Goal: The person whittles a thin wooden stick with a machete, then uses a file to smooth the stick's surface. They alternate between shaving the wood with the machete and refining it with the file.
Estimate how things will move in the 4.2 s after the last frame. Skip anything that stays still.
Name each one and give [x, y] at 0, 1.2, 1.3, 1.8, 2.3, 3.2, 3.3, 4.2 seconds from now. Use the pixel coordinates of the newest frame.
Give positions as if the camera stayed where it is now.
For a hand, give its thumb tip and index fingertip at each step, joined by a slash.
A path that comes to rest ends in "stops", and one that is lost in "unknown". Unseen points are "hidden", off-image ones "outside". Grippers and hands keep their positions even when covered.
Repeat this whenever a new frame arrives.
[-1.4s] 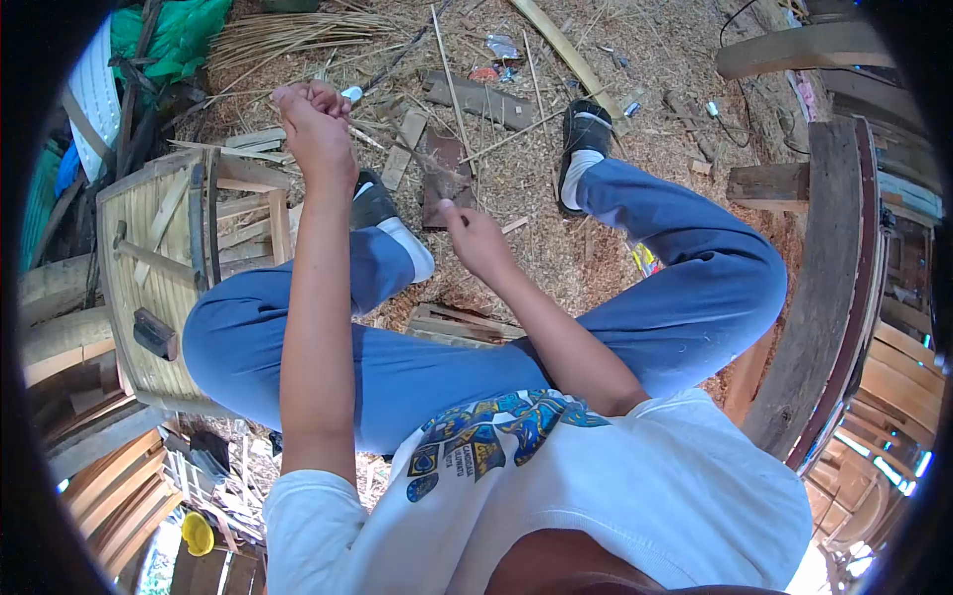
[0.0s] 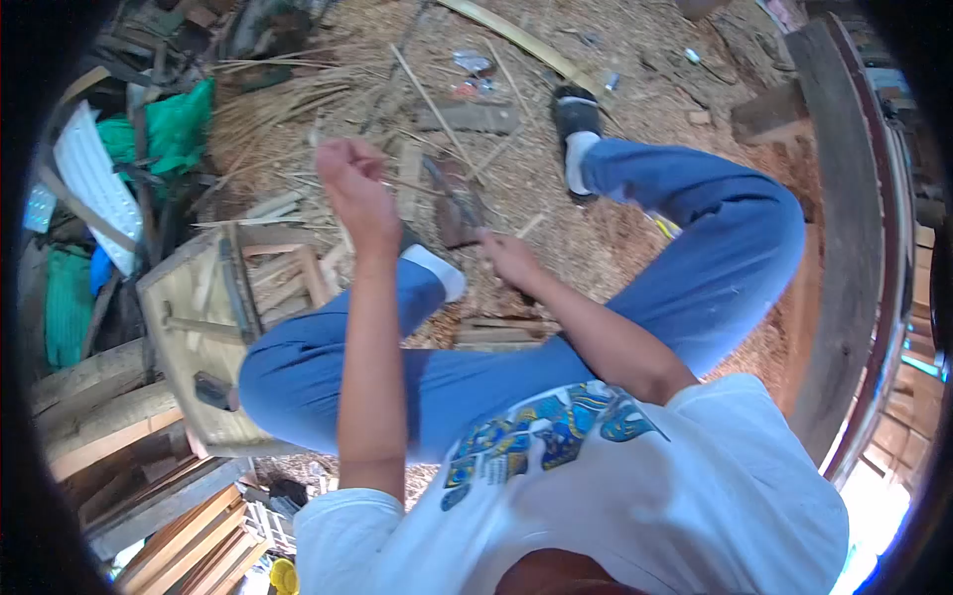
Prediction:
black-handled machete: [465, 213] [457, 213] [456, 216] [462, 209] [442, 211] [481, 225] [442, 209] outside
thin wooden stick: [405, 183] [413, 168] [409, 170] [377, 165] [347, 181] [361, 187] [365, 190] [163, 322]
left hand: [314, 147]/[353, 154] [293, 141]/[334, 140] [292, 142]/[330, 140] [283, 143]/[317, 149] [270, 157]/[300, 155] [264, 161]/[297, 176] [269, 158]/[299, 178] unknown
right hand: [481, 231]/[483, 253] [469, 229]/[476, 249] [468, 231]/[474, 252] [475, 226]/[488, 256] [462, 230]/[477, 258] [489, 233]/[502, 253] [454, 230]/[469, 243] [506, 49]/[546, 84]

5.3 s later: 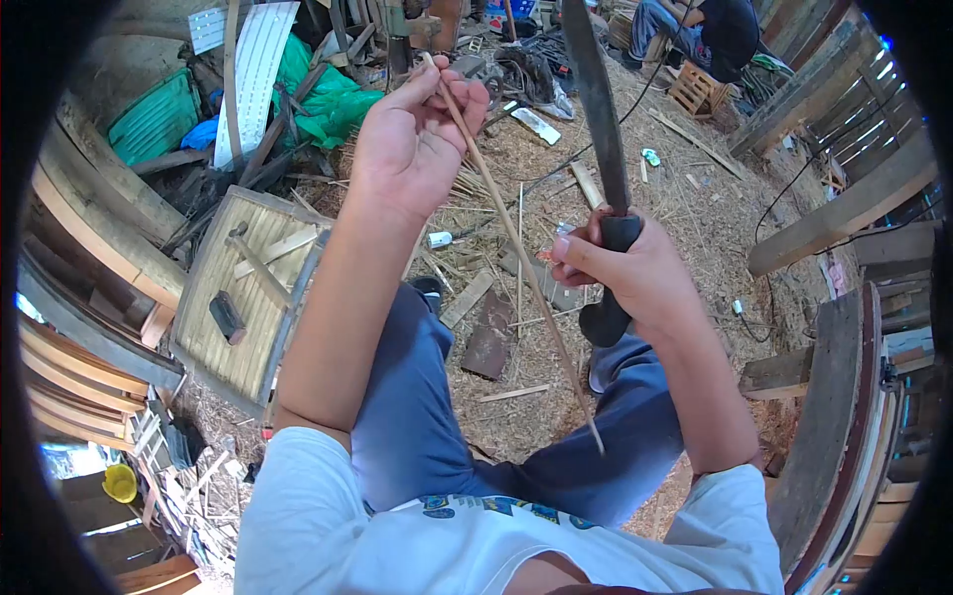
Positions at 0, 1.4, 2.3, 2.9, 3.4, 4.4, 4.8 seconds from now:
black-handled machete: [610, 164] [595, 193] [730, 167] [832, 450] [753, 431] [597, 430] [600, 439]
thin wooden stick: [517, 245] [522, 274] [614, 166] [749, 401] [591, 463] [585, 443] [598, 446]
left hand: [425, 66]/[441, 67] [454, 56]/[473, 63] [628, 142]/[632, 157] [734, 415]/[740, 395] [554, 479]/[552, 485] [569, 452]/[564, 468] [586, 454]/[583, 463]
right hand: [556, 245]/[585, 241] [533, 283]/[555, 276] [662, 212]/[677, 220] [794, 425]/[789, 435] [716, 427]/[697, 433] [607, 477]/[634, 479] [608, 482]/[639, 481]

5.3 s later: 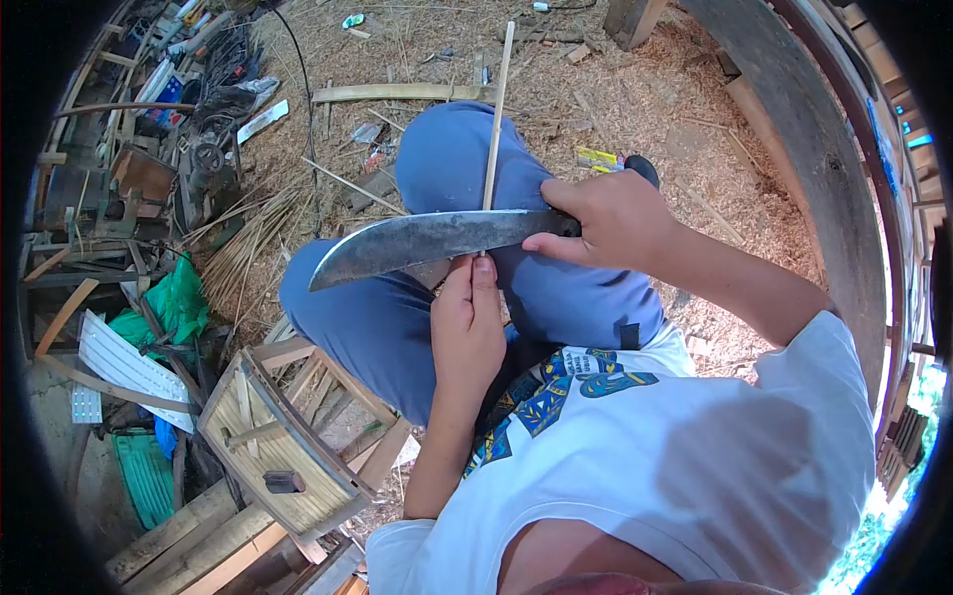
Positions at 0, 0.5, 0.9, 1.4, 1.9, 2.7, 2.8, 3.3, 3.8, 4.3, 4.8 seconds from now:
thin wooden stick: [484, 245] [478, 266] [476, 294] [490, 301] [489, 254] [486, 298] [489, 275] [491, 264] [489, 299] [483, 260] [480, 304]
left hand: [483, 263]/[495, 258] [477, 285]/[484, 291] [473, 327]/[484, 343] [487, 332]/[503, 352] [489, 270]/[503, 285] [487, 335]/[500, 347] [493, 302]/[505, 313] [494, 290]/[498, 293] [492, 337]/[497, 339] [490, 280]/[485, 263] [484, 342]/[488, 349]

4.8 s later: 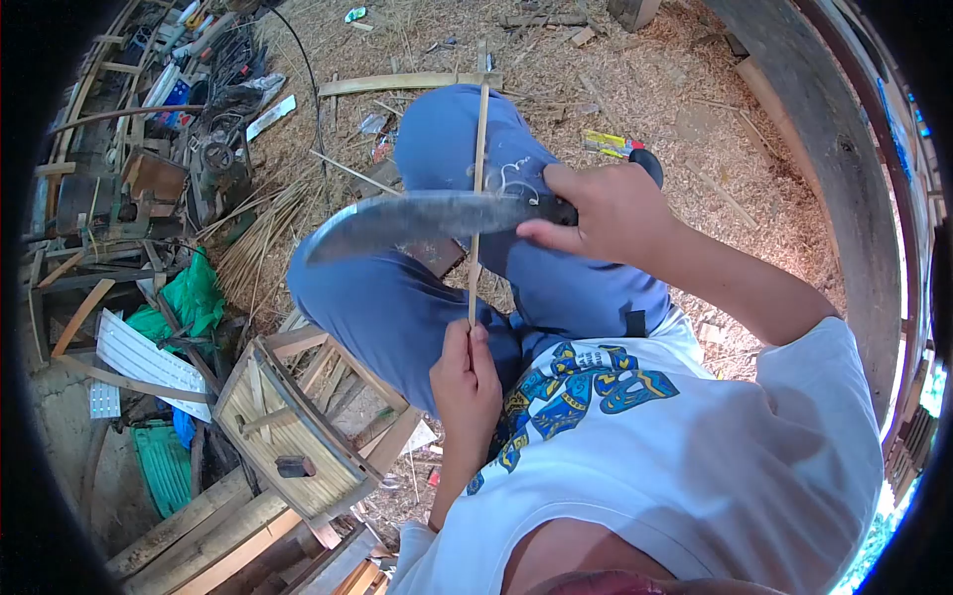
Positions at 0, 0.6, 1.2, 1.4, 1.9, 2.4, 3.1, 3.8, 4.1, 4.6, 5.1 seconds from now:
black-handled machete: [476, 213] [480, 216] [478, 205] [471, 208] [480, 225] [476, 202] outside [248, 46] [251, 27] outside outside
thin wooden stick: [474, 290] [486, 240] [478, 312] [486, 301] [489, 257] [478, 335] [249, 239] [303, 224] [288, 228] [282, 213] [303, 233]
left hand: [477, 328]/[482, 335] [493, 252]/[501, 246] [480, 348]/[487, 356] [492, 334]/[502, 341] [488, 275]/[500, 287] [475, 373]/[484, 383] [242, 237]/[263, 238] [308, 229]/[316, 224] [289, 233]/[302, 235] [288, 235]/[299, 231] [307, 247]/[312, 245]
right hand: [527, 233]/[573, 198] [530, 239]/[578, 201] [529, 234]/[574, 199] [533, 233]/[574, 198] [530, 241]/[573, 203] [529, 223]/[572, 192] [196, 56]/[273, 55] [257, 96]/[274, 88] [256, 81]/[276, 77] [268, 16]/[291, 21] [299, 3]/[313, 8]

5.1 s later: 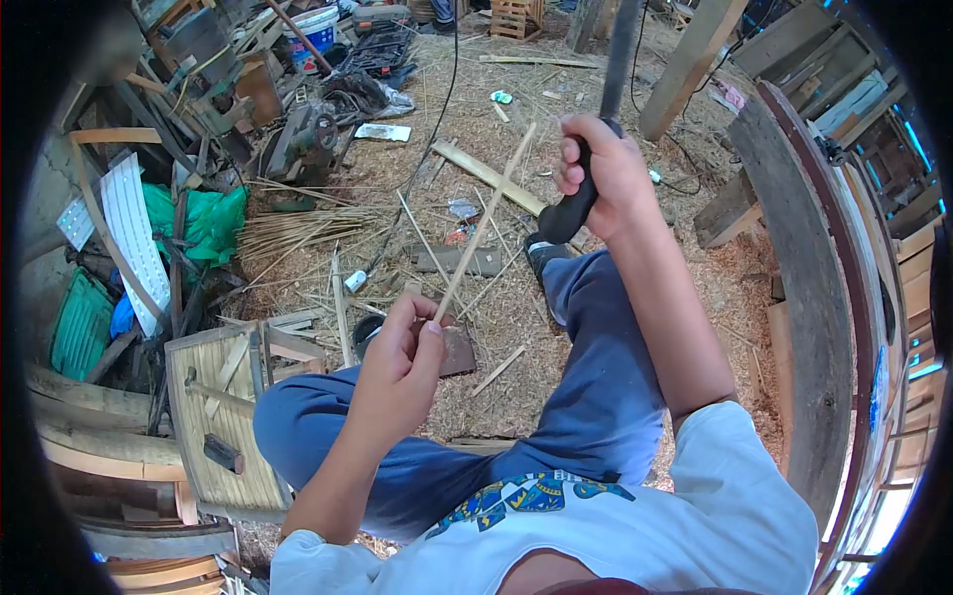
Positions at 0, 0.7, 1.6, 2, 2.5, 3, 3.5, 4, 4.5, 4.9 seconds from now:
black-handled machete: [612, 92] [464, 130] [400, 274] [559, 106] [541, 123] [636, 119] [565, 193] [522, 229] [553, 196] [559, 173]
thin wooden stick: [442, 309] [410, 288] [410, 293] [415, 312] [465, 290] [477, 221] [330, 247] [352, 284] [381, 280] [446, 274]
left hand: [440, 324]/[443, 324] [408, 297]/[420, 305] [409, 307]/[423, 322] [411, 308]/[428, 322] [459, 296]/[472, 309] [484, 301]/[491, 286] [338, 232]/[343, 226] [326, 287]/[327, 279] [330, 302]/[339, 295] [390, 305]/[393, 304]
right hand: [567, 119]/[571, 132] [485, 167]/[501, 210] [448, 282]/[496, 261] [561, 119]/[557, 173] [507, 159]/[515, 176] [597, 127]/[592, 138] [536, 195]/[538, 204] [497, 248]/[506, 257] [526, 203]/[528, 217] [526, 206]/[525, 209]

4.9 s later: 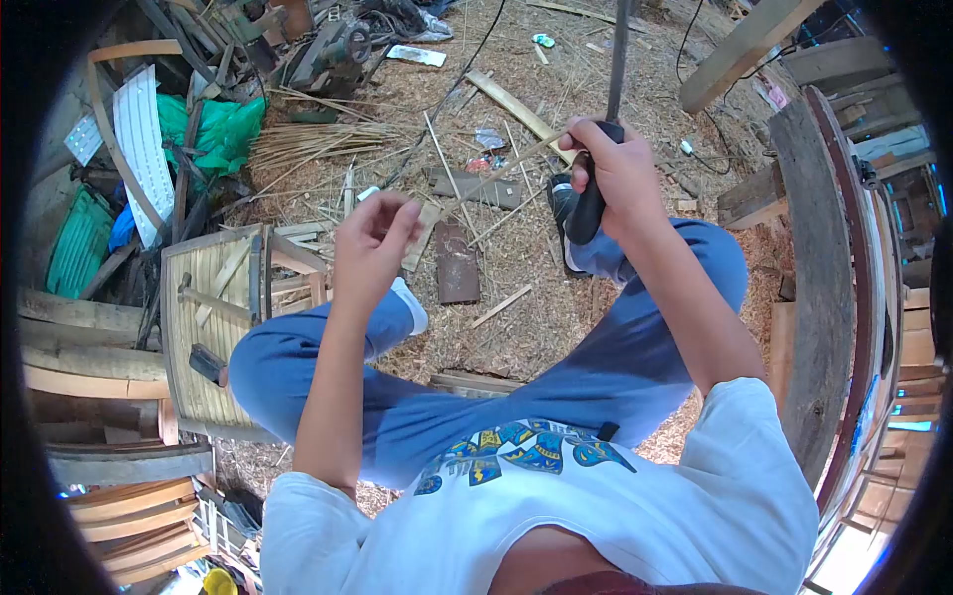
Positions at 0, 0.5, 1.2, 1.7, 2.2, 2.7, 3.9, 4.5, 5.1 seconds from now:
black-handled machete: [614, 101] [517, 114] [514, 215] [483, 265] [446, 261] [420, 264] [430, 279] [433, 285] [405, 286]
thin wooden stick: [479, 181] [466, 187] [452, 237] [447, 226] [441, 241] [437, 257] [453, 258] [447, 262] [430, 268]
left hand: [413, 208]/[415, 209] [475, 189]/[475, 171] [439, 216]/[431, 192] [432, 217]/[427, 198] [402, 231]/[399, 226] [391, 256]/[389, 257] [404, 263]/[401, 266] [395, 268]/[393, 273] [379, 272]/[375, 272]
right hand: [575, 126]/[573, 130] [482, 148]/[492, 159] [496, 225]/[485, 247] [478, 261]/[475, 280] [449, 294]/[466, 285] [435, 308]/[448, 297] [445, 296]/[451, 311] [445, 303]/[449, 318] [437, 312]/[436, 321]

